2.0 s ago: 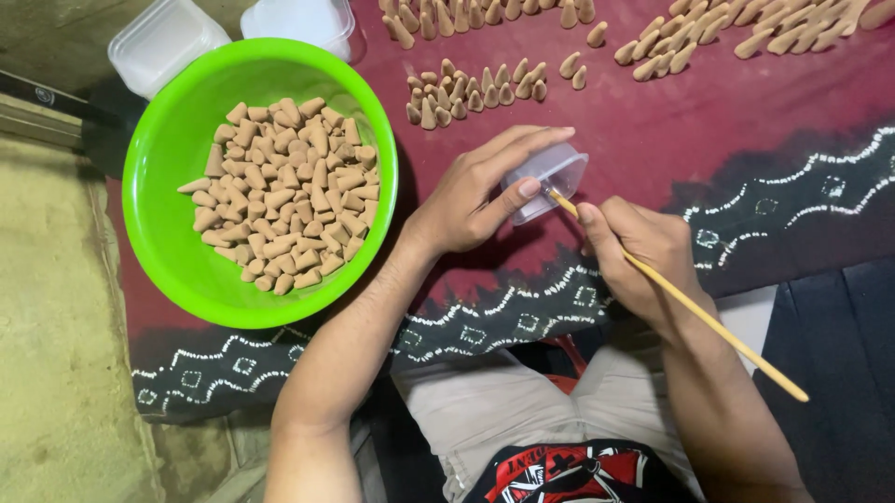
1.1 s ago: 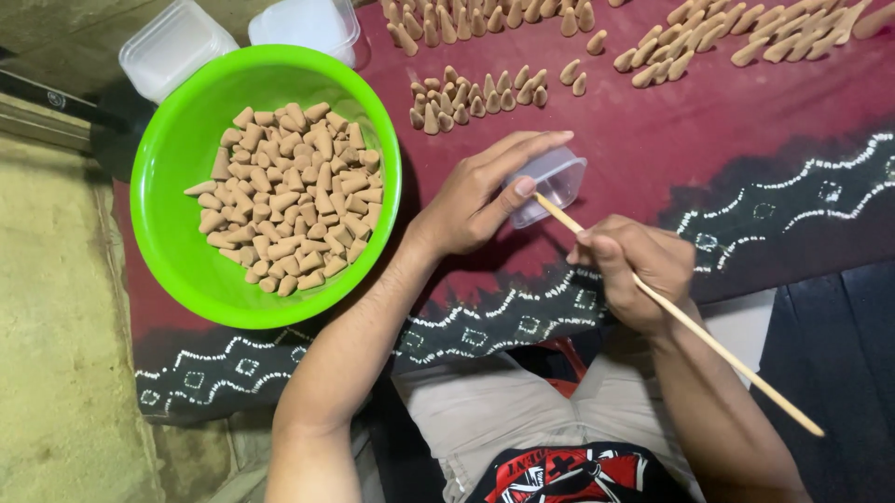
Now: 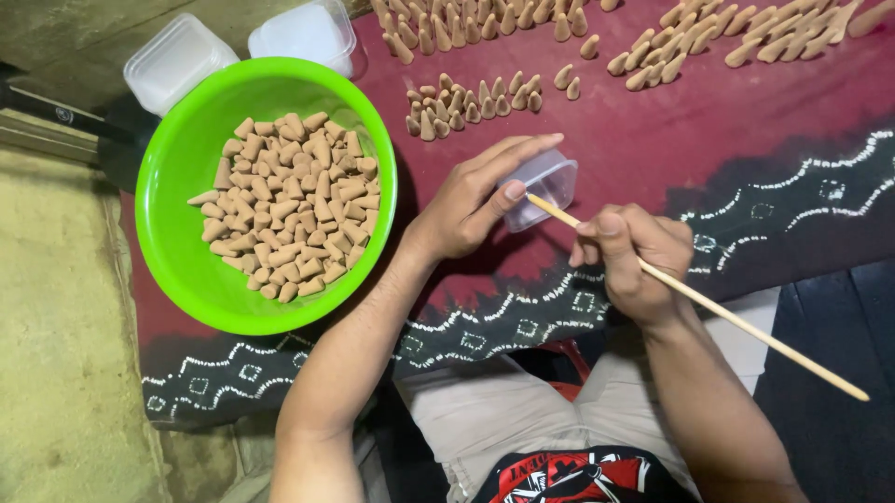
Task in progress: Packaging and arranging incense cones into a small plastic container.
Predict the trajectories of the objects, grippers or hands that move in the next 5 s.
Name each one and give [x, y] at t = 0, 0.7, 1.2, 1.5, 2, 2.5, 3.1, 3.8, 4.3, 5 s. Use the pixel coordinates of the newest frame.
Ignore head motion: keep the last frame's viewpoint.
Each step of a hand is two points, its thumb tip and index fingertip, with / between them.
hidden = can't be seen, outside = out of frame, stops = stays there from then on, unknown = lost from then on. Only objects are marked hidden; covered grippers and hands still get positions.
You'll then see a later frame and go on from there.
long wooden-handled paintbrush: [694, 296] [658, 301] [615, 319] [658, 328] [651, 313] [657, 304] [671, 299] [705, 320] [691, 298] [731, 290]
right hand: [601, 209]/[579, 237] [579, 217]/[572, 247] [571, 232]/[585, 262] [595, 228]/[607, 267] [586, 225]/[597, 261] [587, 224]/[596, 252] [601, 215]/[595, 245] [639, 235]/[607, 246] [595, 219]/[589, 258] [643, 207]/[639, 239]

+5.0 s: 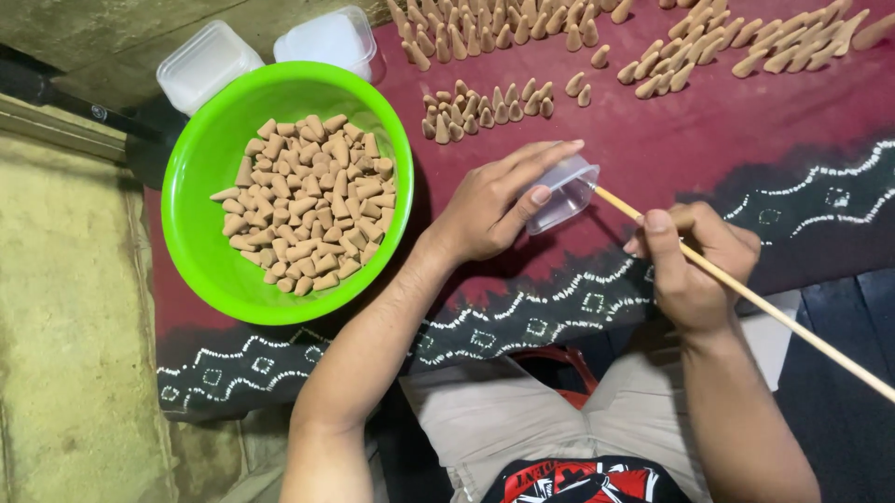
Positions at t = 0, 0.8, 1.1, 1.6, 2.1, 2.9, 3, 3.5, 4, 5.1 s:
long wooden-handled paintbrush: [740, 289] [681, 305] [687, 294] [721, 259] [727, 275] [696, 302] [684, 309] [670, 327] [723, 328] [731, 295]
right hand: [654, 208]/[649, 240] [601, 220]/[591, 240] [579, 226]/[572, 249] [658, 215]/[638, 229] [649, 216]/[624, 226] [589, 217]/[588, 250] [576, 230]/[578, 259] [590, 231]/[593, 248] [637, 235]/[616, 238] [641, 214]/[619, 246]

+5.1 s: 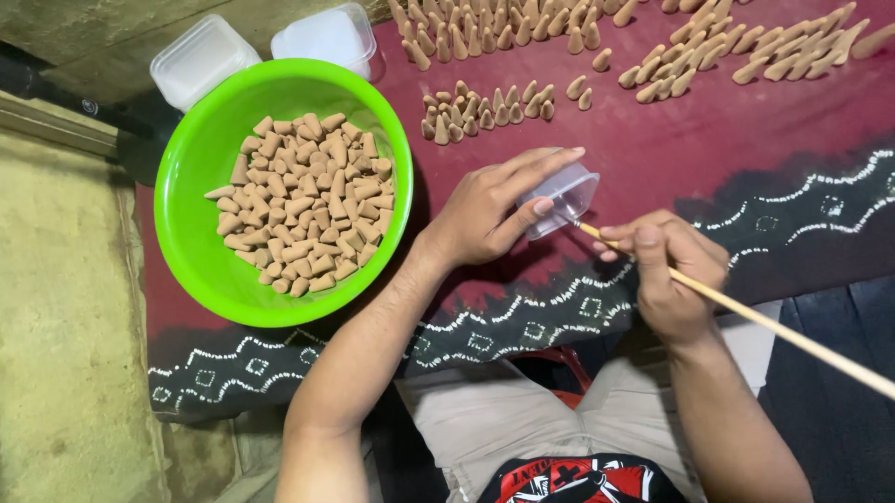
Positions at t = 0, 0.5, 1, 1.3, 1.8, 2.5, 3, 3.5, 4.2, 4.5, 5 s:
small clear plastic container: [561, 198] [558, 201] [589, 185] [574, 194] [581, 196] [582, 200] [580, 201] [583, 199] stops
long wooden-handled paintbrush: [730, 303] [738, 306] [723, 320] [723, 324] [697, 342] [708, 315] [722, 320] [770, 320] [763, 314] [722, 324] [758, 335]
left hand: [548, 201]/[581, 150] [522, 179]/[555, 149] [546, 207]/[576, 159] [569, 246]/[569, 190] [578, 243]/[566, 199] [575, 246]/[555, 209] [574, 245]/[554, 210] [575, 239]/[550, 209] [580, 245]/[557, 210] [583, 246]/[558, 210] [580, 244]/[548, 215]
right hand: [641, 221]/[618, 252] [667, 233]/[637, 250] [624, 221]/[609, 238] [639, 223]/[626, 237] [587, 251]/[585, 260] [619, 223]/[617, 230] [631, 229]/[630, 231] [668, 242]/[664, 245] [648, 245]/[637, 261] [610, 241]/[607, 256] [668, 234]/[660, 245]

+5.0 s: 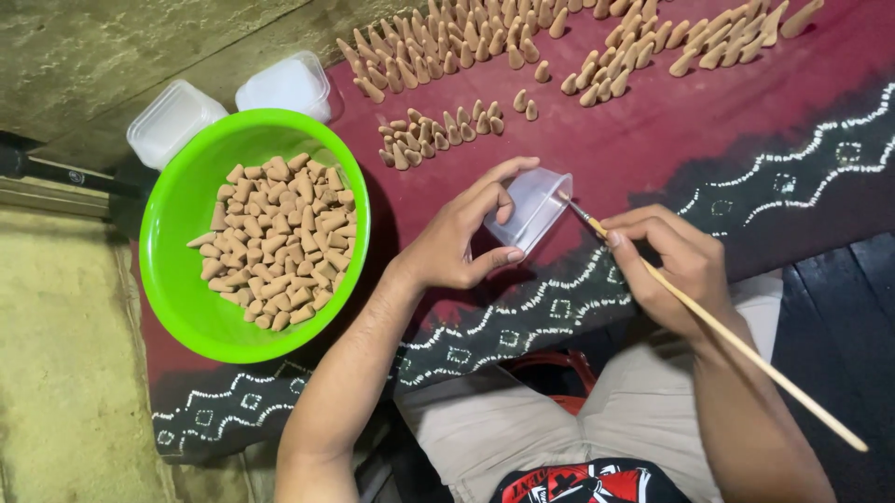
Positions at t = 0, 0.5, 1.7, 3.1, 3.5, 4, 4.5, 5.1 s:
small clear plastic container: [529, 210] [530, 208] [521, 200] [509, 212] stops
long wooden-handled paintbrush: [712, 321] [684, 321] [635, 322] [664, 308] [635, 332] [683, 336] [655, 370] [623, 339]
left hand: [525, 252]/[496, 227] [529, 253]/[506, 222] [491, 245]/[516, 167] [489, 218]/[496, 198] stops
right hand: [615, 232]/[611, 243] [586, 231]/[588, 244] [553, 241]/[549, 245] [533, 254]/[536, 265] [548, 242]/[547, 246] [549, 277]/[551, 285] [541, 275]/[541, 284] [552, 244]/[550, 253]

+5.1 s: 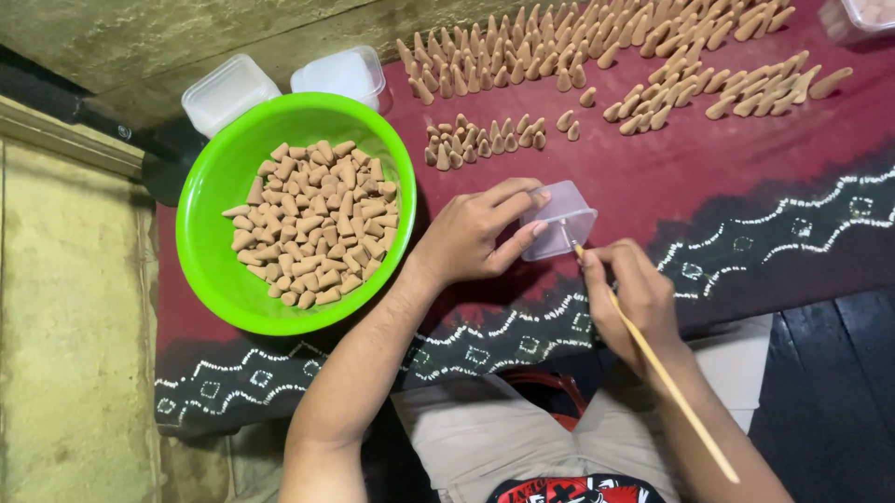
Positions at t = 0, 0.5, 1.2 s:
long wooden-handled paintbrush: [649, 352] [671, 335] [629, 342]
left hand: [539, 227]/[544, 208] [539, 226]/[545, 210] [533, 205]/[534, 199]
right hand: [588, 254]/[585, 263] [578, 247]/[573, 253] [551, 251]/[550, 252]

